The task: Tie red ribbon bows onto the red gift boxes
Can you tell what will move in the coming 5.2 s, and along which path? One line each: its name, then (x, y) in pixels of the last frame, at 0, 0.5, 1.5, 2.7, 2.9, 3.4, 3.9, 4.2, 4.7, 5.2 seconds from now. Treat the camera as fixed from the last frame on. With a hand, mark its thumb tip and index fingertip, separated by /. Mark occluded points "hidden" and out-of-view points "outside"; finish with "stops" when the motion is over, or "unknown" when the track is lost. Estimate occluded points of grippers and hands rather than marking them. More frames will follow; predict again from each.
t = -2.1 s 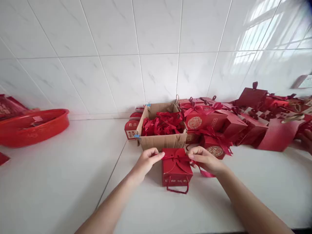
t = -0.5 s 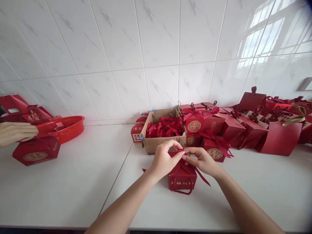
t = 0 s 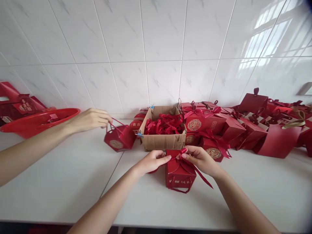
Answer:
red hexagonal gift box: (180, 173) (180, 172) (181, 171) (182, 172) (181, 171) (181, 172) (180, 173) (178, 174) (178, 173) (177, 181)
red satin ribbon: (179, 155) (181, 155) (179, 153) (180, 152) (181, 152) (178, 153) (179, 154) (177, 157) (178, 153) (180, 164)
left hand: (173, 157)/(167, 163) (172, 158)/(162, 161) (170, 154)/(165, 165) (179, 154)/(176, 148) (179, 155)/(175, 156) (179, 156)/(178, 155) (177, 156)/(177, 159) (176, 153)/(178, 156) (178, 159)/(178, 159) (173, 164)/(175, 165)
right hand: (182, 154)/(180, 160) (182, 154)/(182, 160) (180, 152)/(180, 157) (181, 155)/(180, 163) (181, 156)/(181, 158) (182, 154)/(179, 152) (181, 157)/(180, 159) (178, 156)/(180, 166) (178, 154)/(177, 162) (185, 160)/(180, 155)

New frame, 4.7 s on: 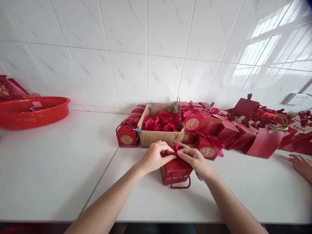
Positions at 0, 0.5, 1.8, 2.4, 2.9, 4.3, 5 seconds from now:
red hexagonal gift box: (176, 169) (174, 177) stops
red satin ribbon: (176, 150) (177, 161) (174, 164) (173, 165) (174, 167) (179, 165) (179, 162)
left hand: (176, 156)/(176, 156) (171, 161)/(173, 162) (169, 162)/(170, 162) (170, 155)/(169, 161) (173, 165)/(168, 163) (181, 161)/(165, 159) (180, 157)/(166, 161)
right hand: (177, 151)/(175, 159) (183, 157)/(178, 152) (183, 159)/(172, 164) (183, 163)/(170, 172) (182, 162)/(169, 172) (184, 155)/(183, 152) (187, 152)/(186, 148)

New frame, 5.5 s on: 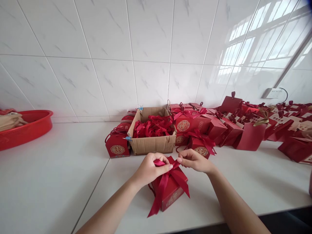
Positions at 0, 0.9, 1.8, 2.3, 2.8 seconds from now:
red hexagonal gift box: (169, 185) (169, 186) (167, 186) (217, 132) (204, 137)
red satin ribbon: (171, 170) (170, 171) (169, 173) (227, 119) (208, 124)
left hand: (173, 166)/(169, 170) (172, 171)/(156, 167) (158, 146)/(159, 163) (158, 144)/(164, 151) (161, 148)/(165, 153)
right hand: (177, 159)/(186, 166) (178, 160)/(190, 165) (194, 198)/(172, 154) (218, 140)/(235, 125) (215, 139)/(218, 126)

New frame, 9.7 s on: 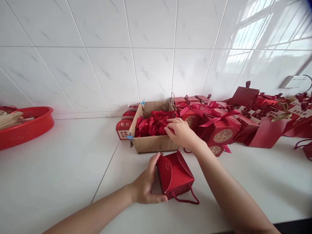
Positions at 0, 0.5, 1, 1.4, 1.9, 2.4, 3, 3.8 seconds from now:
red satin ribbon: hidden (185, 109) (262, 146) (184, 132) (172, 118) (177, 115) (206, 174) (202, 164)
left hand: (166, 202)/(158, 152) (164, 186)/(157, 153) (157, 154)/(161, 139) (170, 114)/(183, 130) (142, 107)/(133, 128) (119, 107)/(111, 125) (179, 145)/(178, 149) (176, 159)/(172, 162)
right hand: (167, 128)/(166, 133) (198, 108)/(190, 99) (255, 104)/(238, 92) (191, 130)/(187, 122) (204, 116)/(205, 118) (246, 99)/(231, 110) (167, 140)/(177, 154) (197, 149)/(213, 155)

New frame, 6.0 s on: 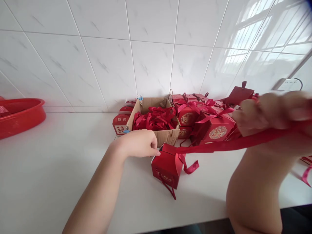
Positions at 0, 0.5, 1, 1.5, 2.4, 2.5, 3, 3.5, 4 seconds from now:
red hexagonal gift box: (167, 167) (168, 166) (168, 167) (168, 167) (168, 166) (168, 166) (169, 166) (169, 165) (165, 160)
red satin ribbon: (214, 147) (186, 160) (183, 160) (183, 161) (186, 161) (186, 161) (171, 150) (157, 139) (142, 137)
left hand: (159, 154)/(151, 159) (153, 151)/(146, 155) (152, 152)/(148, 157) (151, 153)/(148, 157) (159, 143)/(154, 147) (157, 146)/(152, 150) (156, 131)/(149, 137) (125, 96)/(127, 98) (76, 85)/(80, 88)
right hand: outside/(283, 131) (166, 143)/(182, 143) (165, 147)/(176, 150) (163, 149)/(172, 149) (164, 147)/(167, 152) (164, 147)/(167, 152) (168, 145)/(168, 148) (188, 157)/(188, 154) (185, 162)/(179, 149)

